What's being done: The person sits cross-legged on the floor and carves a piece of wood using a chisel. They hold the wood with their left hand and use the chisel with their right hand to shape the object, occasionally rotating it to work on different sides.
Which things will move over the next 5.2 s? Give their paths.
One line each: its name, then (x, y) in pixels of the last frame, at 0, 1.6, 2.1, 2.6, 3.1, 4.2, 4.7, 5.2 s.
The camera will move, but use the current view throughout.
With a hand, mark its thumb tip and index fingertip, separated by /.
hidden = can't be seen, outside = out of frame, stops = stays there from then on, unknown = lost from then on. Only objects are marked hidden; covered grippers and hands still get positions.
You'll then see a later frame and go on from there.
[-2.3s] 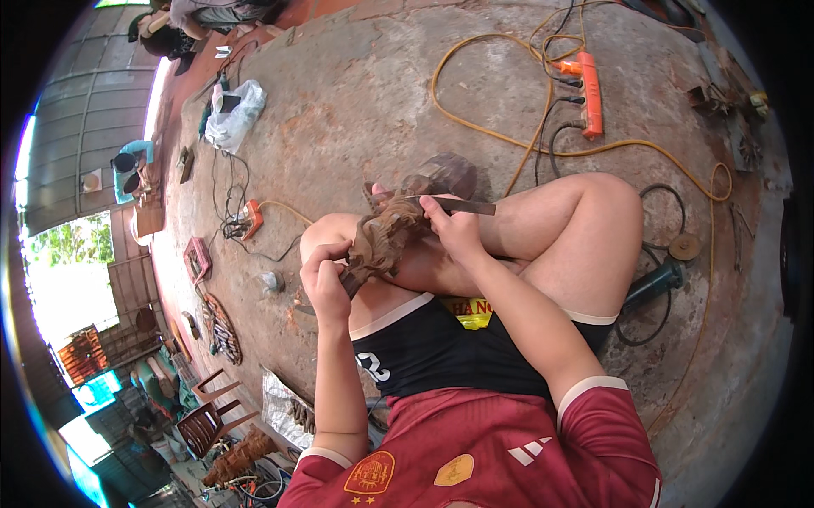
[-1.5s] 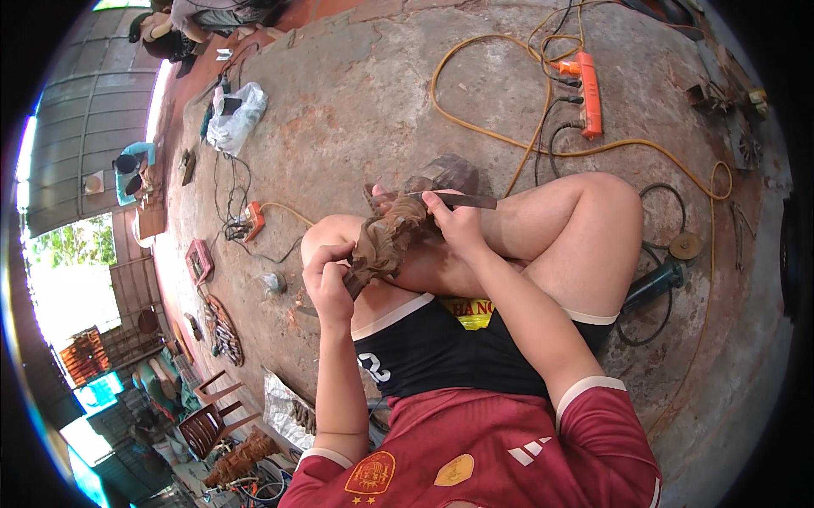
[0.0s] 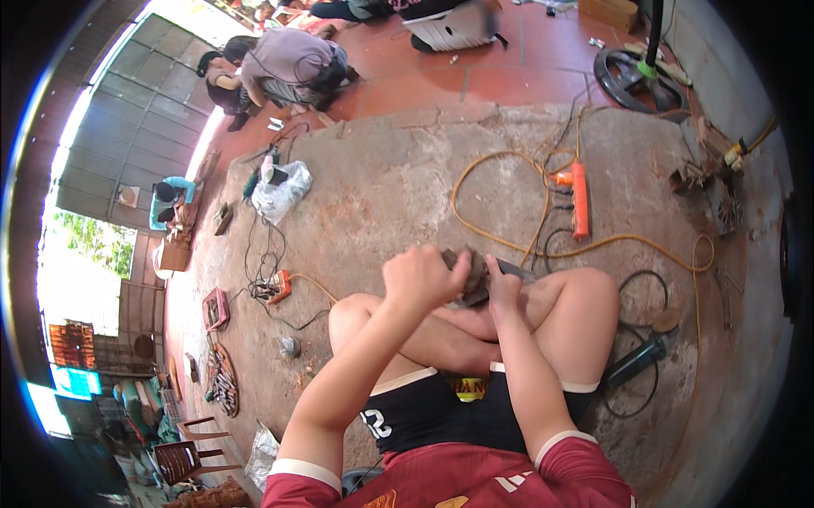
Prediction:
carved brown wooden statue: (473, 274) (441, 307) (439, 300) (441, 304) (439, 304) (447, 296) (448, 288) (447, 286)
flat metal chisel blade: (511, 269) (482, 276) (486, 273) (489, 268) stops
left hand: (459, 253)/(429, 268) (440, 363)/(423, 353) (437, 357)/(421, 349) (438, 361)/(422, 355) (437, 361)/(421, 355) (437, 352)/(427, 340) (442, 331)/(417, 305) (420, 333)/(413, 299)
right hand: (489, 255)/(487, 262) (459, 280)/(462, 283) (465, 274)/(469, 276) (467, 269)/(473, 271) (460, 278)/(466, 279) (459, 275)/(462, 276) (456, 268)/(460, 267) (461, 267)/(464, 269)

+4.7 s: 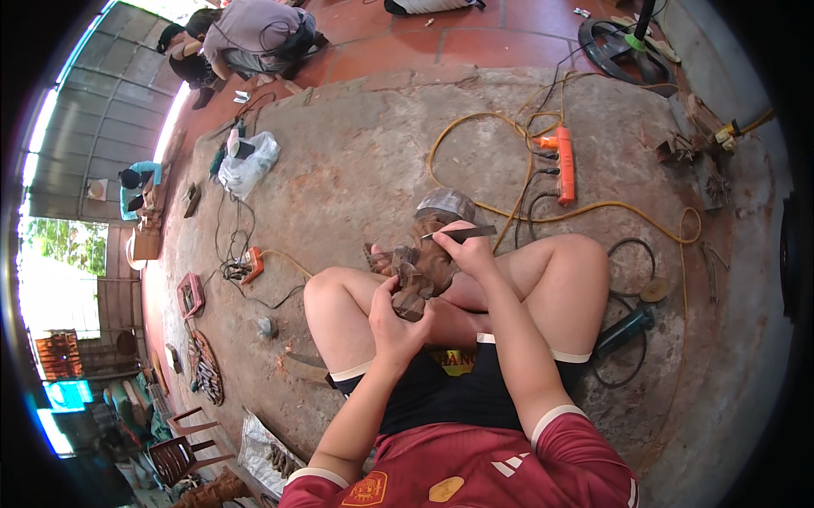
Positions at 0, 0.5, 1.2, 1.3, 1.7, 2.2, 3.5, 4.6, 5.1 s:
carved brown wooden statue: (430, 258) (429, 255) (437, 263) (437, 265) (437, 274) (442, 278) (424, 271) stops
flat metal chisel blade: (462, 234) (467, 233) (464, 238) (465, 238) (462, 241) (474, 245) (475, 245) (468, 247) (466, 249)
left hand: (426, 304)/(398, 277) (402, 307)/(393, 271) (410, 319)/(404, 288) (417, 321)/(405, 293) (418, 331)/(404, 308) (428, 338)/(419, 316) (419, 325)/(401, 301) stops
right hand: (437, 236)/(441, 234) (442, 235)/(445, 236) (440, 243)/(444, 243) (437, 246)/(442, 246) (435, 250)/(441, 248) (448, 255)/(453, 254) (447, 254)/(451, 254) stops

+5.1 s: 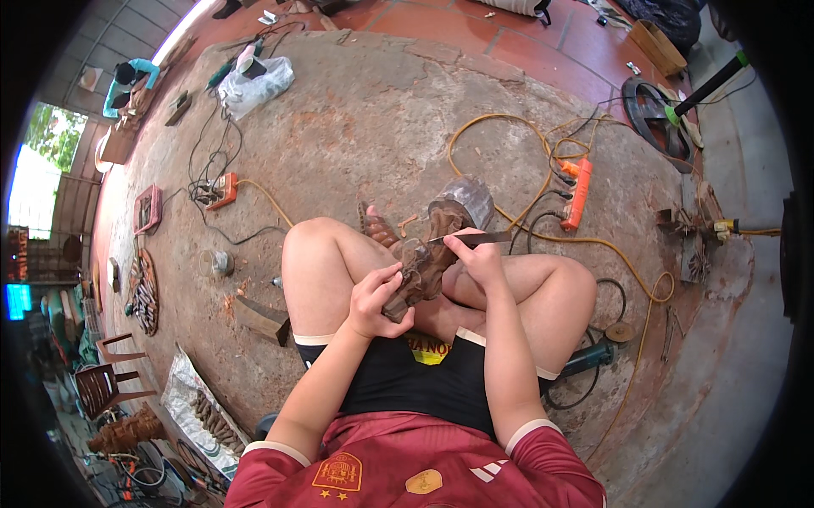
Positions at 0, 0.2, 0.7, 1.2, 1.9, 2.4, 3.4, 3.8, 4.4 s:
flat metal chisel blade: (473, 239) (481, 240) (477, 236) (475, 239) (472, 240) (471, 239) (460, 271) (465, 263) (464, 260)
right hand: (449, 238)/(450, 240) (450, 236)/(452, 237) (451, 236)/(453, 237) (449, 238)/(452, 238) (446, 238)/(449, 240) (447, 234)/(449, 239) (427, 263)/(430, 260) (432, 263)/(433, 259) (433, 260)/(432, 260)

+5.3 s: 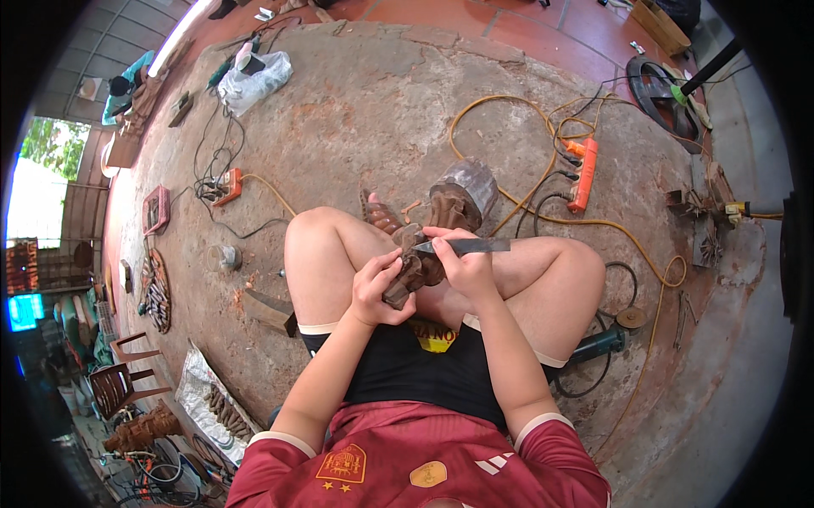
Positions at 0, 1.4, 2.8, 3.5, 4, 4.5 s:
flat metal chisel blade: (464, 245) (466, 261) (473, 229) (486, 220) (490, 205) (481, 202)
right hand: (437, 240)/(432, 242) (432, 247)/(430, 242) (457, 225)/(457, 228) (490, 214)/(483, 200) (511, 206)/(508, 199) (469, 201)/(469, 206)

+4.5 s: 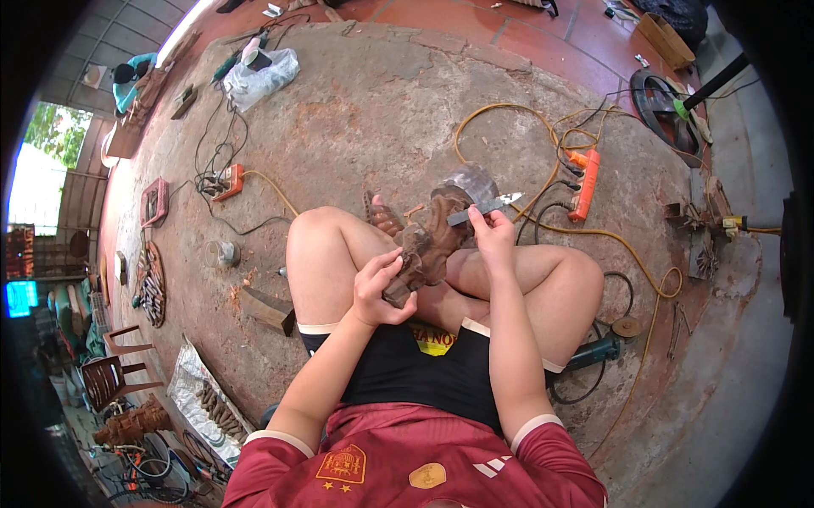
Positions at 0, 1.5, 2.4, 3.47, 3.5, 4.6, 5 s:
flat metal chisel blade: (485, 208) (501, 228) (492, 220) stops
right hand: (473, 207)/(472, 211) (483, 229)/(481, 220) (462, 229)/(463, 223) (466, 217)/(467, 213) stops

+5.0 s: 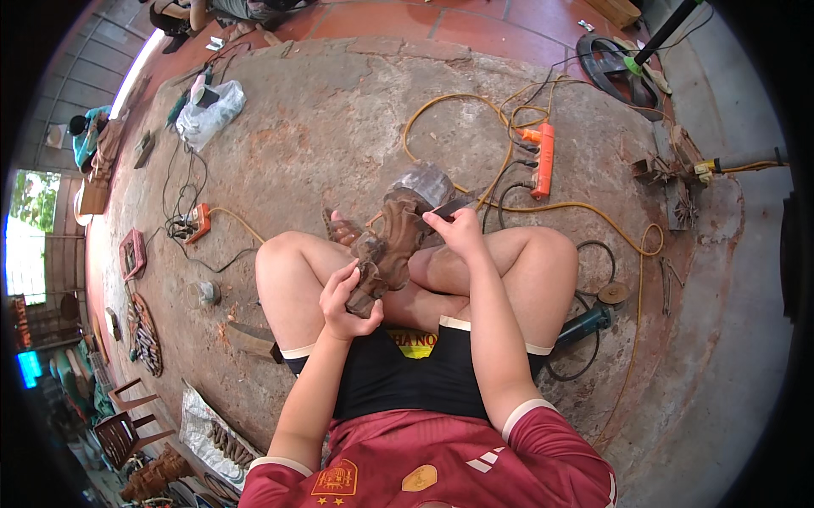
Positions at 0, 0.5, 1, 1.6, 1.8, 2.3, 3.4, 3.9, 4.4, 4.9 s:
carved brown wooden statue: (396, 240) (396, 241) (419, 252) stops
left hand: (374, 299)/(358, 269) (376, 300)/(360, 271) (393, 318)/(391, 293) stops

